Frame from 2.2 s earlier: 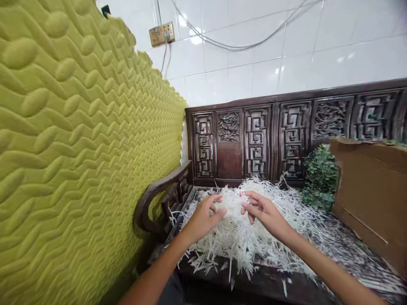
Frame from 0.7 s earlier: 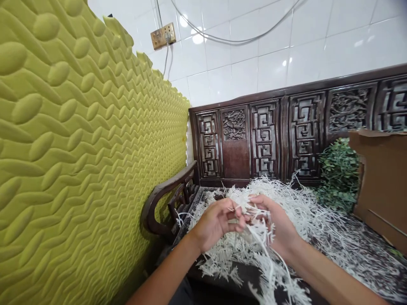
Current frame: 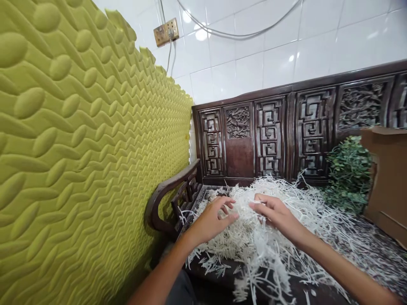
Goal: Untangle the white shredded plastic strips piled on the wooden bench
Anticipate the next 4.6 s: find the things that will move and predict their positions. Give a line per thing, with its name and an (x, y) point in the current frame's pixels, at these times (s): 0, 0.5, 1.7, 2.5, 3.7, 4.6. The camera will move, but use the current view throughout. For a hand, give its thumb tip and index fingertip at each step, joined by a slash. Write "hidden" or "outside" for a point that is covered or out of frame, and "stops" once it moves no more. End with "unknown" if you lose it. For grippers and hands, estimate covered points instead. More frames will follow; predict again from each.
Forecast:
tangled bunch of white plastic strips: (258, 246) (259, 244) (247, 264) (250, 251) (243, 254) (259, 247)
left hand: (239, 216)/(238, 205) (234, 210)/(233, 225) (217, 198)/(218, 203) (237, 212)/(237, 213) (231, 206)/(229, 205) (246, 210)/(248, 199)
right hand: (249, 202)/(262, 213) (249, 204)/(262, 212) (231, 220)/(245, 235) (243, 203)/(255, 215) (233, 203)/(238, 216) (254, 200)/(247, 209)

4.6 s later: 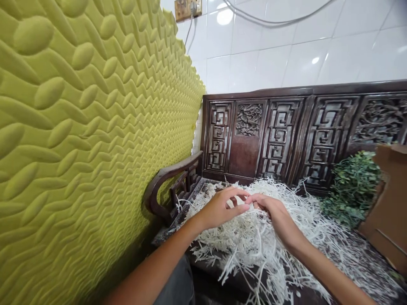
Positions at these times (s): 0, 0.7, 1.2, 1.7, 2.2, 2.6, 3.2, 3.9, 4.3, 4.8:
tangled bunch of white plastic strips: (258, 246) (255, 255) (254, 255) (252, 254) (251, 266) (257, 268) (256, 266) (243, 283) (263, 275) (250, 261)
left hand: (250, 207)/(252, 197) (250, 219)/(245, 212) (247, 210)/(239, 210) (244, 199)/(237, 203) (224, 175)/(221, 182) (235, 202)/(236, 195) (254, 220)/(250, 224) (220, 192)/(218, 194) (255, 230)/(250, 240) (254, 206)/(246, 217)
right hand: (258, 199)/(250, 207) (243, 211)/(249, 202) (243, 208)/(243, 205) (239, 206)/(244, 217) (243, 222)/(248, 240) (256, 215)/(257, 228) (248, 222)/(245, 227) (240, 254)/(249, 274) (255, 228)/(255, 241) (250, 216)/(256, 230)

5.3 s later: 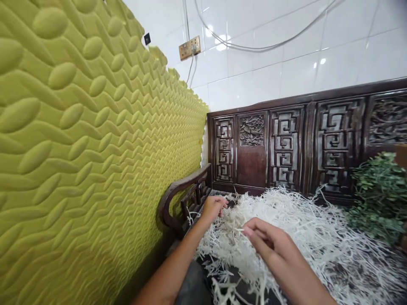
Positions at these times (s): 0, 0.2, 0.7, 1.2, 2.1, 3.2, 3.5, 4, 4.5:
tangled bunch of white plastic strips: (249, 269) (255, 263) (256, 265) (264, 270) (261, 281) (281, 231) (272, 222) (263, 223) (266, 230)
left hand: (227, 200)/(227, 205) (235, 198)/(242, 203) (243, 205)/(250, 206) (258, 223)/(258, 218) (214, 196)/(213, 199) (246, 251)/(246, 248) (243, 247)/(242, 226) (258, 243)/(251, 228) (249, 230)/(252, 227)
right hand: (242, 229)/(246, 249) (250, 220)/(253, 236) (250, 226)/(248, 229) (260, 218)/(254, 213) (253, 233)/(254, 217) (284, 214)/(284, 212) (279, 216)/(279, 203) (274, 221)/(273, 196) (282, 224)/(286, 201)

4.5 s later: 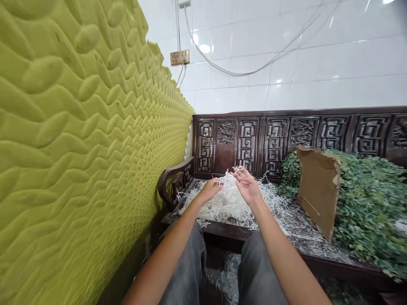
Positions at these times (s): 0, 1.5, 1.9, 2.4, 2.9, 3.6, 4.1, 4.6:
tangled bunch of white plastic strips: (231, 185) (223, 191) (234, 190) hidden hidden hidden hidden hidden
small white plastic sprig: hidden hidden hidden (227, 186) (213, 189) (212, 194) (193, 208) (223, 183)
left hand: (223, 186)/(224, 186) (212, 178)/(215, 188) (227, 184)/(222, 188) (218, 177)/(218, 177) (209, 187)/(210, 186) (212, 191)/(211, 189) (198, 183)/(198, 183) (213, 174)/(218, 168)
right hand: (239, 179)/(242, 168) (229, 180)/(230, 183) (244, 179)/(245, 182) (224, 184)/(224, 185) (211, 190)/(217, 193) (209, 193)/(209, 197) (195, 214)/(194, 213) (221, 181)/(222, 179)

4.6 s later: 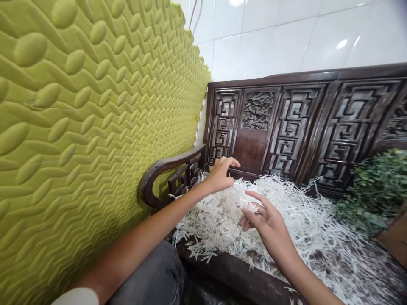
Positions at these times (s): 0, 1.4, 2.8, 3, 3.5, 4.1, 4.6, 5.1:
small white plastic sprig: (247, 205) (255, 203) (254, 205) (254, 207) (254, 213) (249, 227) (257, 216) (252, 228)
left hand: (228, 180)/(238, 170) (260, 209)/(244, 207) (265, 234)/(271, 204) (267, 226)/(256, 209) (266, 212)/(245, 212) (237, 180)/(228, 186) (265, 201)/(251, 204) (241, 183)/(226, 189)
right hand: (243, 205)/(245, 194) (249, 204)/(250, 216) (255, 204)/(266, 225) (255, 208)/(265, 227) (248, 216)/(262, 230) (240, 236)/(259, 257) (262, 214)/(277, 234) (251, 224)/(269, 250)

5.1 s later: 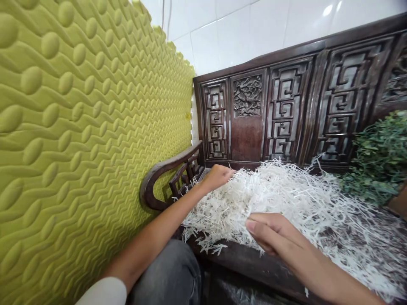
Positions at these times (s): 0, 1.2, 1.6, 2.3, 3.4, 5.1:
small white plastic sprig: (250, 216) (249, 202) (243, 217) (251, 206) (251, 200) hidden
left hand: (238, 173)/(224, 181) (256, 197)/(243, 201) (233, 175)/(229, 183) (236, 190)/(236, 191) (243, 196)/(241, 199) (217, 197)/(219, 197)
right hand: (248, 212)/(269, 235) (248, 203)/(267, 220) (239, 223)/(265, 243) (247, 209)/(265, 225) (253, 204)/(266, 220) unknown

